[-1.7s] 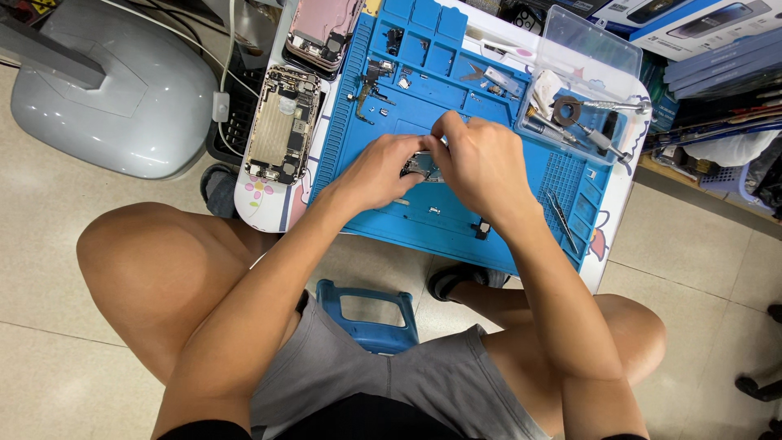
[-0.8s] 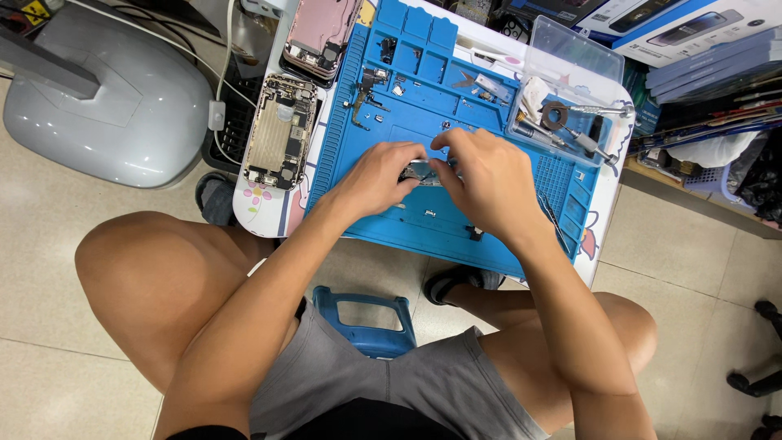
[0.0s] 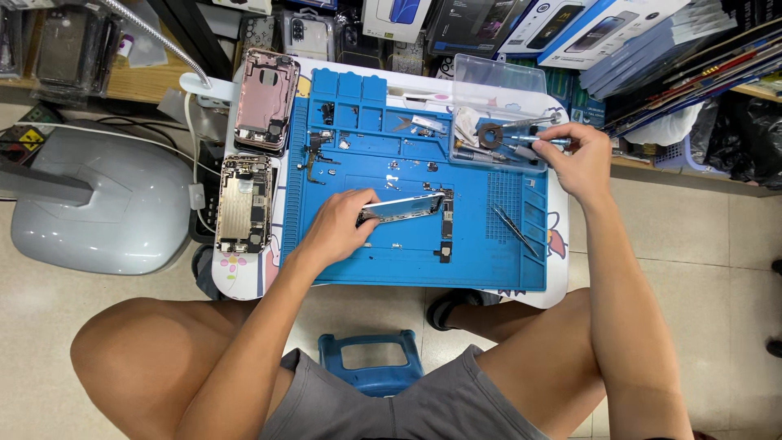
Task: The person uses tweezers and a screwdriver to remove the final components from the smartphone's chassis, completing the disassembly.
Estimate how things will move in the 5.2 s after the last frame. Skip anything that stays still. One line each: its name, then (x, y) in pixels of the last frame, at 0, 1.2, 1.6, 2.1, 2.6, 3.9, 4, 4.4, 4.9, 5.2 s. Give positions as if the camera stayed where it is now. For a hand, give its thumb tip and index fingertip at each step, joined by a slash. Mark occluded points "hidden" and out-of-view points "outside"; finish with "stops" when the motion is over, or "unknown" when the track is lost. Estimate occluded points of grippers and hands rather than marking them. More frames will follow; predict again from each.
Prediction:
silver smartphone chassis: (401, 209) (399, 210) (398, 211) (381, 213) stops
silver precision screwdriver: (525, 153) (543, 147) (457, 196) (400, 201) (394, 203) hidden hidden hidden hidden hidden
left hand: (373, 220)/(376, 214) (371, 220)/(374, 217) (372, 223)/(374, 216) (372, 222)/(376, 214) (372, 220)/(376, 212) (371, 222)/(384, 199) stops
right hand: (534, 144)/(540, 132) (571, 139)/(570, 137) (460, 183)/(465, 178) (390, 200)/(396, 203) (383, 203)/(391, 204) (381, 203)/(375, 203) stops

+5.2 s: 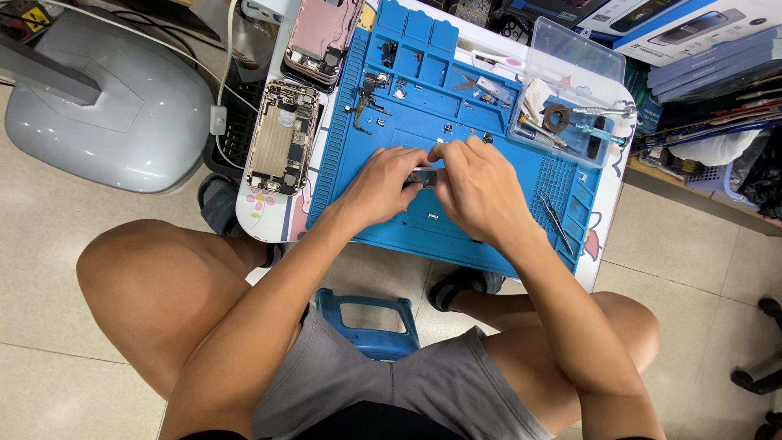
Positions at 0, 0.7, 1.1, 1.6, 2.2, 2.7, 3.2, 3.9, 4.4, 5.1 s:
left hand: (416, 184)/(435, 163) (417, 183)/(431, 171) stops
right hand: (443, 168)/(437, 163) (439, 173)/(438, 163) (440, 175)/(442, 166) (451, 171)/(453, 161) (451, 172)/(451, 162) (451, 170)/(453, 164) (449, 165)/(449, 162) (456, 167)/(452, 164) (455, 169)/(454, 168) (461, 171)/(451, 163)

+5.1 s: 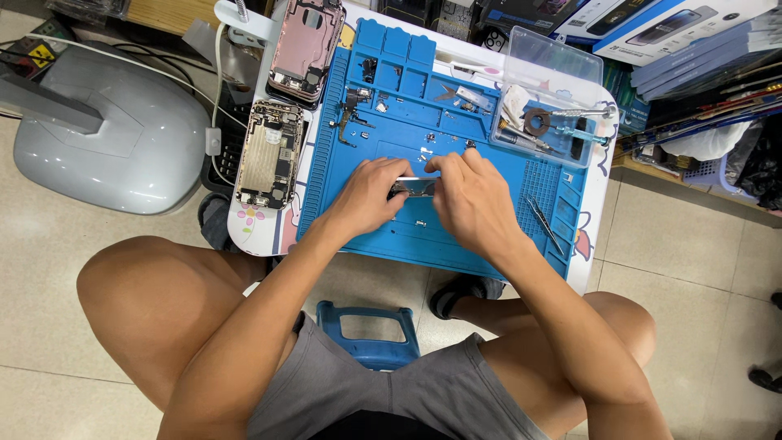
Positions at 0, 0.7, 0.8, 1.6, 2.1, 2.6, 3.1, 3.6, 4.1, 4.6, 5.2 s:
silver smartphone chassis: (418, 186) (420, 186) (419, 186) (439, 187) stops
silver precision screwdriver: hidden hidden hidden (550, 158) (600, 147) (583, 149) (574, 150) stops
dark curved tweezers: (544, 225) (544, 225) (544, 225) (544, 225) (544, 225) (544, 225) (544, 225) (543, 220) (510, 212) (486, 214) (462, 216)
right hand: (442, 178)/(432, 171) (442, 173)/(434, 165) (440, 174)/(434, 169) (566, 158)/(563, 151) (617, 145)/(614, 146) (597, 145)/(608, 139) (621, 137)/(639, 138) (532, 223)/(545, 218) (501, 217)/(499, 212) (467, 215)/(457, 214) (452, 211)/(446, 203)

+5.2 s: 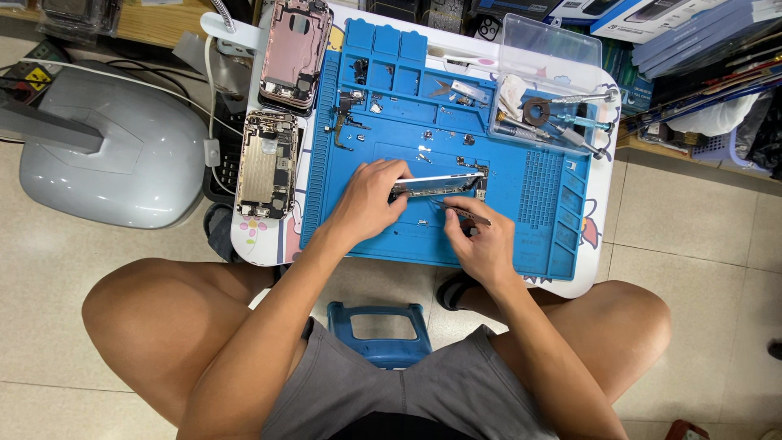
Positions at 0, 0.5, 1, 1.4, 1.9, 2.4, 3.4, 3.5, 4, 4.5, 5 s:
dark curved tweezers: (463, 213) (460, 213) (460, 214) (503, 203) (505, 126) (494, 122) (464, 212) (457, 214) (448, 215) (445, 220) (444, 226)
right hand: (453, 208)/(446, 200) (448, 208)/(442, 202) (447, 209)/(439, 204) (478, 195)/(470, 191) (496, 126)/(487, 118) (484, 122)/(479, 116) (450, 211)/(450, 205) (442, 213)/(440, 207) (434, 208)/(431, 206) (433, 211)/(432, 212) (432, 221)/(432, 221)

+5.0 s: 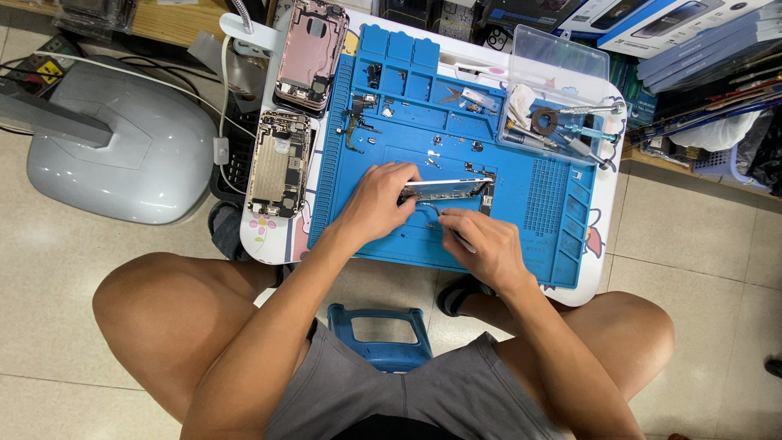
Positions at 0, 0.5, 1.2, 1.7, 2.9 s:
dark curved tweezers: (452, 230) (453, 234) (474, 210) (476, 208) (484, 129)
right hand: (440, 225)/(441, 224) (448, 228)/(448, 230) (462, 212)/(454, 210) (466, 213)/(455, 208) (480, 130)/(477, 124)

